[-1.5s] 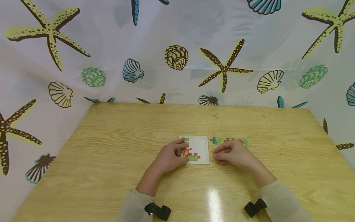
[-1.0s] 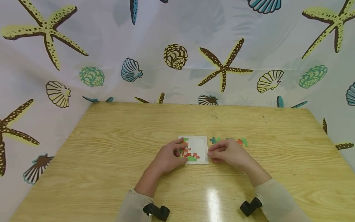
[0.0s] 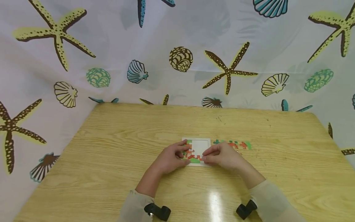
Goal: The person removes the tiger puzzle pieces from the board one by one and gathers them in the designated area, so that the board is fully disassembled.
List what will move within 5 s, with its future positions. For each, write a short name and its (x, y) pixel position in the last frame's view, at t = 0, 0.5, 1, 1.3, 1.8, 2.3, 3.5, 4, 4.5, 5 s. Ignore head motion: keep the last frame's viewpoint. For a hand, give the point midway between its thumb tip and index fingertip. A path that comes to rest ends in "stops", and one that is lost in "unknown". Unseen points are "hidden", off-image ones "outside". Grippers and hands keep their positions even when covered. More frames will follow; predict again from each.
orange puzzle piece with green edge: (196, 160) (196, 160) (195, 159) (196, 159) (195, 159) (199, 155) (206, 158) (212, 156) (217, 157) (222, 157)
right hand: (191, 152) (192, 151) (192, 151) (192, 151) (191, 152) (194, 149) (199, 150) (205, 148) (208, 149) (213, 150)

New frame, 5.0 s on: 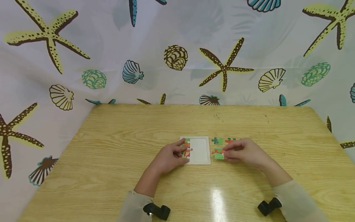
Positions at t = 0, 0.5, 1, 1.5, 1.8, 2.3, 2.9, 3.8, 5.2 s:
orange puzzle piece with green edge: (220, 155) (226, 154) (233, 150) (237, 151) (240, 149) (244, 149) (248, 150) stops
right hand: (210, 148) (216, 146) (222, 143) (225, 144) (227, 142) (232, 143) (235, 143) (236, 144) (233, 144)

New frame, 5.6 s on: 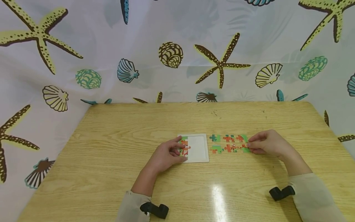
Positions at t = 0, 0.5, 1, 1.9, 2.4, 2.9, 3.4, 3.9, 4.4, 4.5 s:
right hand: (231, 140) (231, 140) (229, 139) (219, 138) (213, 139) (209, 140) (204, 141) (198, 142) (190, 141) (189, 141)

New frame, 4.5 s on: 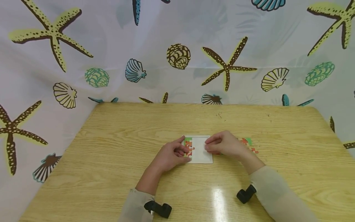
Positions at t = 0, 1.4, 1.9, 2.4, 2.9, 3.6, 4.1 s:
right hand: (193, 142) (182, 140) (181, 139) (182, 138) (181, 136) (181, 134) (181, 133)

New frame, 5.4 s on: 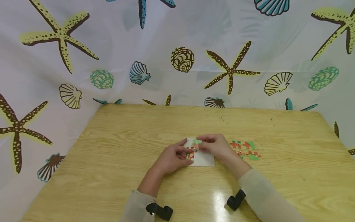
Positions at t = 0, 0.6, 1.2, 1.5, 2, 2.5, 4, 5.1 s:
green and orange corner puzzle piece: (197, 144) (199, 145) (201, 147) (202, 149) (204, 150) (207, 152) (214, 158) (221, 163)
right hand: (187, 139) (189, 140) (190, 142) (191, 143) (193, 145) (195, 146) (203, 150) (210, 155)

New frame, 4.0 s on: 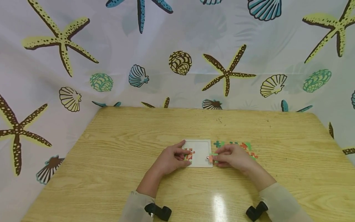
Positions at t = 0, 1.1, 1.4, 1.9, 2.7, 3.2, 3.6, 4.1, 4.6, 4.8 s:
green and orange corner puzzle piece: (212, 158) (219, 163) (220, 164) (222, 166) stops
right hand: (201, 151) (208, 156) (208, 157) (209, 158) (210, 160) (210, 160) (208, 160) (206, 159) (202, 157) (200, 156)

